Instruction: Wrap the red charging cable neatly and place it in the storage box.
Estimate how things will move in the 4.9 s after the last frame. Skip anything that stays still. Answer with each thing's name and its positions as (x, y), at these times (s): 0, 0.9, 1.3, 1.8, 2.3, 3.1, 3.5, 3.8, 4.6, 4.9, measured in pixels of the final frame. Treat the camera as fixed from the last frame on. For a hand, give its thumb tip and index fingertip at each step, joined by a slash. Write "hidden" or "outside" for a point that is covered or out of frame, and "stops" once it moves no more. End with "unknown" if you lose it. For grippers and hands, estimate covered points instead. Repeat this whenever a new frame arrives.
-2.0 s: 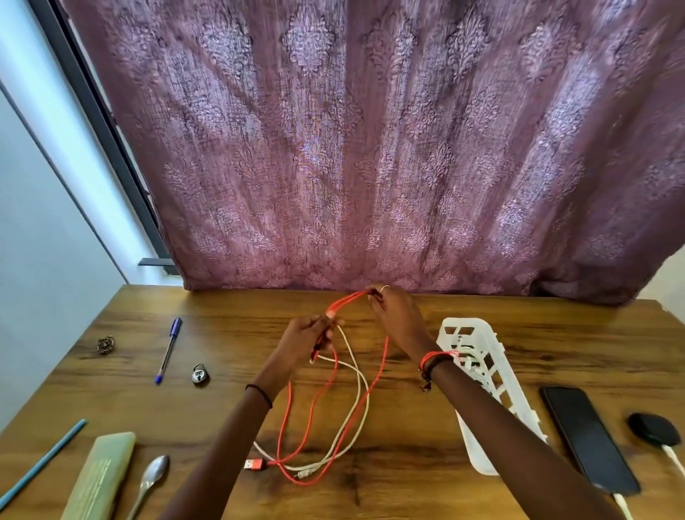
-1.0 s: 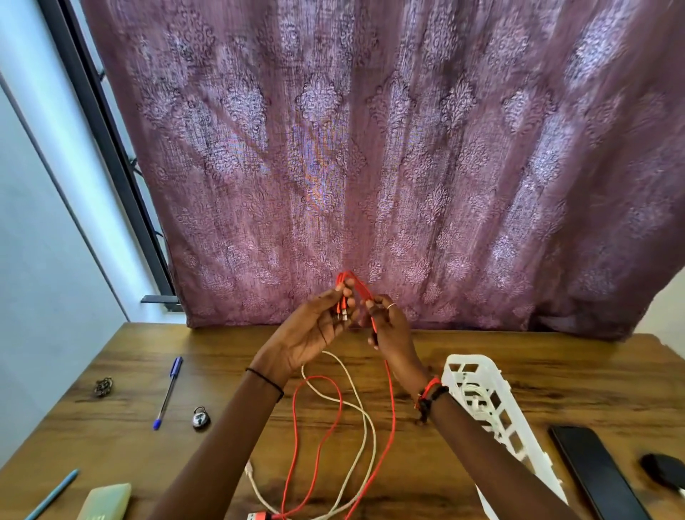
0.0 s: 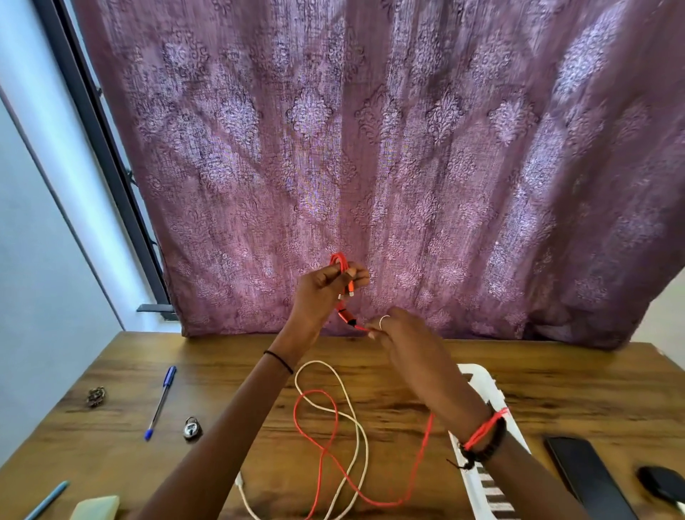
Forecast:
red charging cable: (345, 311) (365, 304) (365, 299) (366, 297) (349, 273) (358, 236) (349, 245) (344, 267) (338, 243) (335, 247)
left hand: (353, 273)/(360, 269) (362, 297)/(378, 309) (366, 290)/(377, 306) (350, 282)/(350, 291) (335, 253)/(346, 247) (367, 252)/(366, 245) (352, 252)/(355, 254) (345, 257)/(360, 269) (317, 225)/(342, 222) (317, 228)/(339, 223)
right hand: (369, 326)/(365, 323) (377, 292)/(370, 283) (379, 281)/(374, 270) (377, 283)/(369, 276) (363, 311)/(358, 298) (355, 294)/(351, 298) (363, 266)/(358, 265) (358, 255)/(355, 249) (365, 248)/(364, 244) (356, 271)/(346, 278)

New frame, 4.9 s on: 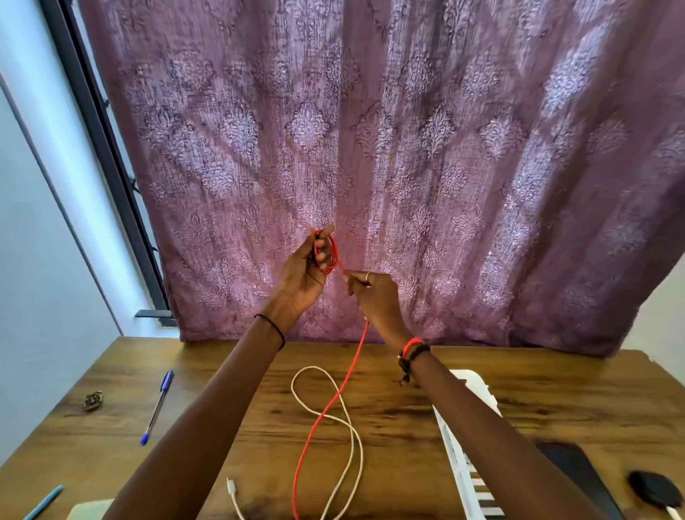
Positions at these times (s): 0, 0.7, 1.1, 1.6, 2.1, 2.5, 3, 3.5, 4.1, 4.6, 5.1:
red charging cable: (332, 253) (338, 256) (350, 259) (355, 273) (359, 267) (351, 257) (345, 257) (383, 269) (412, 296) (411, 313) (403, 310)
left hand: (314, 234)/(336, 230) (340, 238)/(349, 246) (351, 251)/(353, 271) (353, 256)/(379, 266) (352, 247)/(374, 251) (339, 236)/(363, 232) (337, 237)/(356, 230) (387, 270)/(396, 286) (416, 287)/(422, 309) (416, 301)/(432, 303) (401, 299)/(425, 300)
right hand: (352, 277)/(342, 283) (342, 289)/(346, 292) (359, 260)/(356, 264) (370, 246)/(369, 243) (374, 244)/(368, 237) (373, 258)/(368, 254) (361, 307)/(359, 308) (387, 305)/(384, 300) (420, 293)/(418, 284) (423, 280)/(416, 269) (421, 298)/(407, 275)

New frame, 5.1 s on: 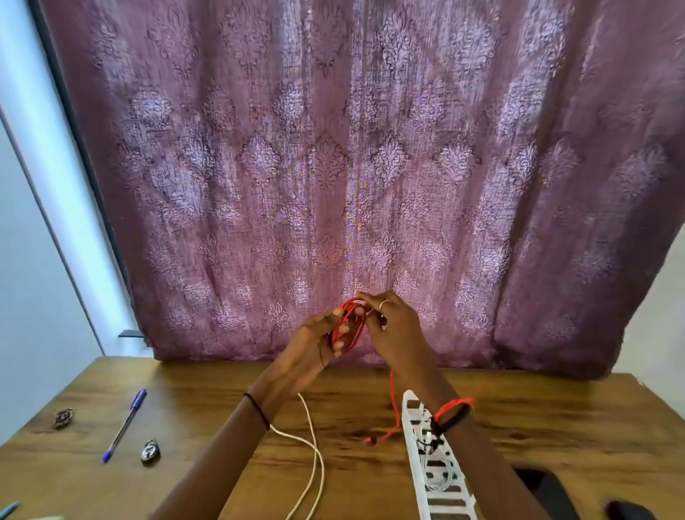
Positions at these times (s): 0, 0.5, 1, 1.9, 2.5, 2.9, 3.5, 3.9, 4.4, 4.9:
red charging cable: (349, 323) (339, 339) (344, 346) (337, 344) (342, 343) (335, 348) (335, 356) (315, 325) (309, 331) (306, 321)
left hand: (344, 311)/(366, 312) (333, 326)/(356, 330) (332, 332)/(352, 335) (326, 326)/(348, 322) (332, 323)/(353, 321) (324, 326)/(342, 324) (331, 340)/(344, 336) (318, 311)/(320, 306) (304, 316)/(310, 311) (285, 310)/(293, 308)
right hand: (369, 312)/(356, 289) (343, 344)/(340, 322) (347, 336)/(344, 334) (351, 347)/(354, 327) (370, 310)/(359, 319) (368, 322)/(352, 332) (372, 346)/(373, 363) (367, 312)/(367, 318) (369, 305)/(360, 312) (374, 314)/(369, 317)

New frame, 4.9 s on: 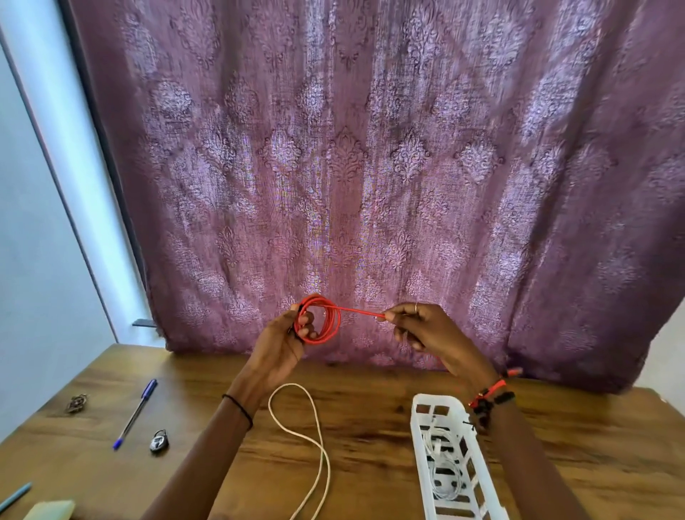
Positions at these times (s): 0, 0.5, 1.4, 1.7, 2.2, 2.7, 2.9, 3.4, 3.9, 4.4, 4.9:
red charging cable: (318, 319) (340, 318) (353, 326) (354, 321) (358, 314) (356, 321) (355, 326) (346, 322) (322, 316) (332, 326) (339, 332)
left hand: (297, 308)/(305, 306) (320, 308)/(326, 312) (351, 323)/(359, 315) (347, 318)/(356, 304) (345, 312)/(355, 304) (349, 315)/(352, 308) (349, 319)/(353, 310) (339, 314)/(341, 309) (313, 309)/(319, 316) (318, 322)/(333, 319) (326, 328)/(342, 326)
right hand: (388, 316)/(383, 319) (360, 309)/(364, 314) (363, 321)/(359, 333) (361, 314)/(359, 318) (369, 314)/(376, 278) (357, 326)/(372, 305) (362, 332)/(366, 325) (382, 330)/(377, 322) (383, 327)/(381, 328) (358, 337)/(360, 335) (356, 331)/(349, 357)

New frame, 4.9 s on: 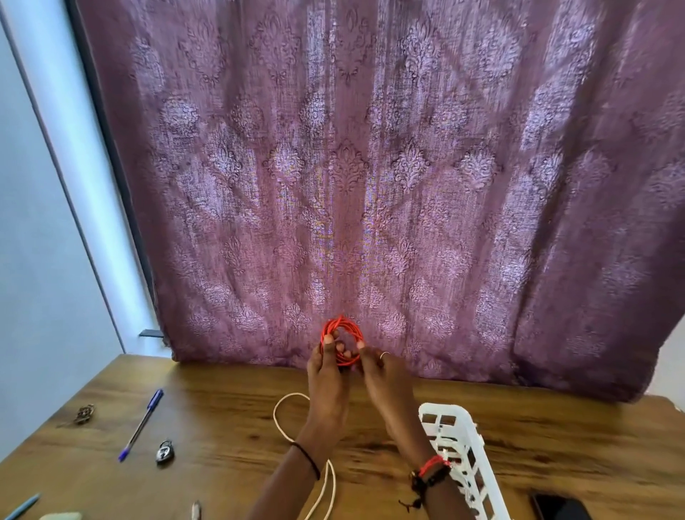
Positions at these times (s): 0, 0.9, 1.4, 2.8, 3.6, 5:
red charging cable: (342, 341) (356, 352) (355, 354) (339, 355) (356, 365) (353, 367)
left hand: (330, 337)/(345, 335) (348, 354)/(349, 365) (345, 361)/(354, 363) (333, 369)/(336, 367) (359, 384)/(366, 376) (351, 381)/(358, 377)
right hand: (359, 340)/(353, 366) (366, 350)/(360, 349) (360, 363)/(368, 335) (375, 360)/(380, 361) (367, 361)/(370, 374) (353, 375)/(370, 372)

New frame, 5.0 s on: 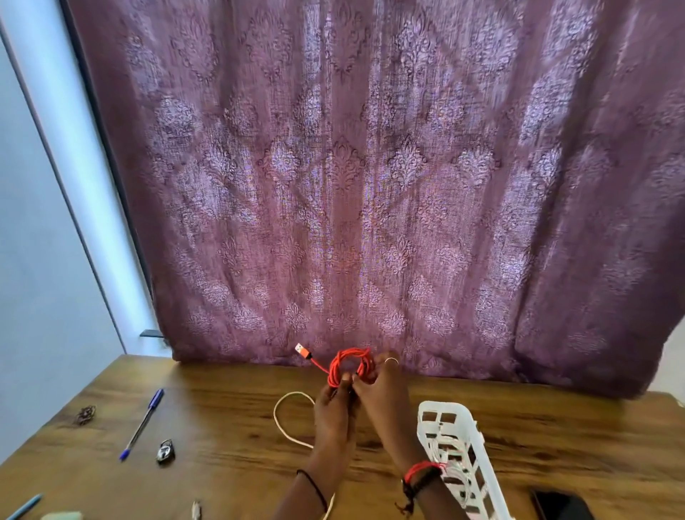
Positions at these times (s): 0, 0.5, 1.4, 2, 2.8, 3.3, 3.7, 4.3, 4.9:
red charging cable: (351, 366) (346, 371) (347, 373) (356, 385) (351, 358) (357, 353) (347, 355) (390, 410) (448, 439)
left hand: (350, 380)/(357, 375) (343, 385)/(351, 375) (364, 386)/(355, 363) (358, 374)/(360, 356) (349, 351)/(344, 332) (349, 345)/(350, 332) (341, 346)/(333, 340) (375, 382)/(377, 396) (440, 452)/(451, 451)
right hand: (351, 373)/(369, 370) (367, 368)/(358, 360) (366, 374)/(364, 370) (371, 366)/(360, 364) (360, 359)/(365, 343) (359, 354)/(360, 330) (361, 360)/(372, 342) (400, 391)/(402, 383) (454, 437)/(471, 444)

